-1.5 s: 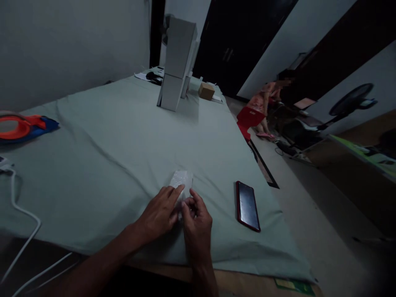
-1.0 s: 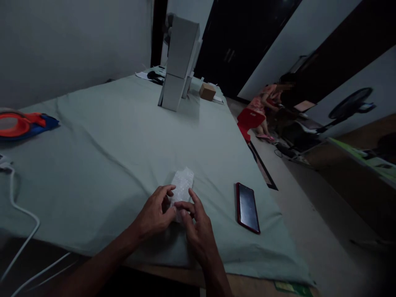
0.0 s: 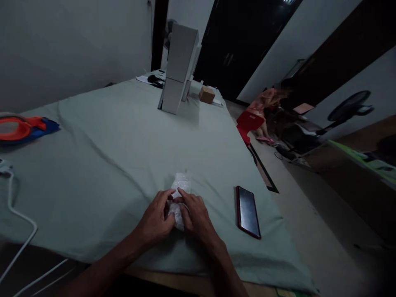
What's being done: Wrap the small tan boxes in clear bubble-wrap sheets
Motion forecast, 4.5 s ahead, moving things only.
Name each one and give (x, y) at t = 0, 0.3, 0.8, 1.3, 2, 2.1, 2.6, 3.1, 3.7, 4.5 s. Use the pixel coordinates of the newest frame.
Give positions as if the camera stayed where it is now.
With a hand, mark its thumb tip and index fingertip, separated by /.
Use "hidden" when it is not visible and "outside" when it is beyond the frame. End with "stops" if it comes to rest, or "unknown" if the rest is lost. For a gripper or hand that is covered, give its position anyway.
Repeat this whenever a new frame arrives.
small tan box in clear bubble wrap: (179, 202) (181, 194) (181, 201) (179, 207) (178, 222) (176, 223) (179, 209) (179, 206) (178, 210) (178, 210)
left hand: (171, 212)/(177, 192) (181, 211)/(184, 205) (176, 213)/(180, 211) (178, 215)/(186, 203) (175, 215)/(175, 210) (175, 216)/(174, 211) (177, 213)/(177, 192) (181, 209)/(176, 185) (177, 211)/(173, 184) (177, 207)/(173, 183)
right hand: (184, 208)/(176, 188) (184, 207)/(177, 188) (197, 193)/(198, 185) (181, 189)/(183, 188) (189, 229)/(181, 217) (189, 233)/(180, 216) (186, 208)/(183, 210) (185, 209)/(181, 201) (181, 209)/(178, 199) (182, 196)/(179, 202)

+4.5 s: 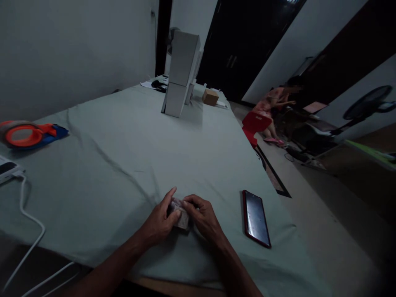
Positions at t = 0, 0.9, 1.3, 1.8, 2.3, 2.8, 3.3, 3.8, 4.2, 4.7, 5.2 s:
left hand: (179, 211)/(175, 187) (175, 205)/(174, 187) (174, 204)/(174, 189) (174, 210)/(179, 190) (174, 212)/(179, 190) (174, 213)/(177, 189) (169, 211)/(171, 188) (170, 211)/(172, 190) (172, 213)/(174, 190) (173, 217)/(176, 190) (178, 223)/(175, 189)
right hand: (184, 201)/(181, 206) (182, 210)/(177, 206) (179, 219)/(177, 207) (181, 219)/(179, 207) (185, 219)/(184, 206) (191, 215)/(188, 208) (193, 212)/(191, 198) (188, 213)/(187, 202) (190, 211)/(185, 200) (191, 201)/(190, 189) (190, 200)/(185, 200)

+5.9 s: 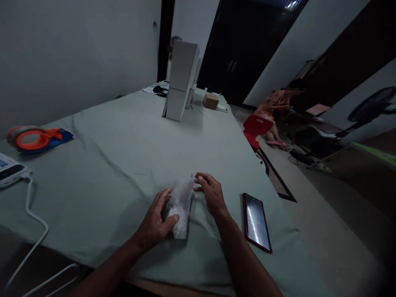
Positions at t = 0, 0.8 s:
left hand: (176, 215)/(172, 189) (175, 195)/(178, 189)
right hand: (200, 177)/(196, 177) (194, 196)/(193, 194)

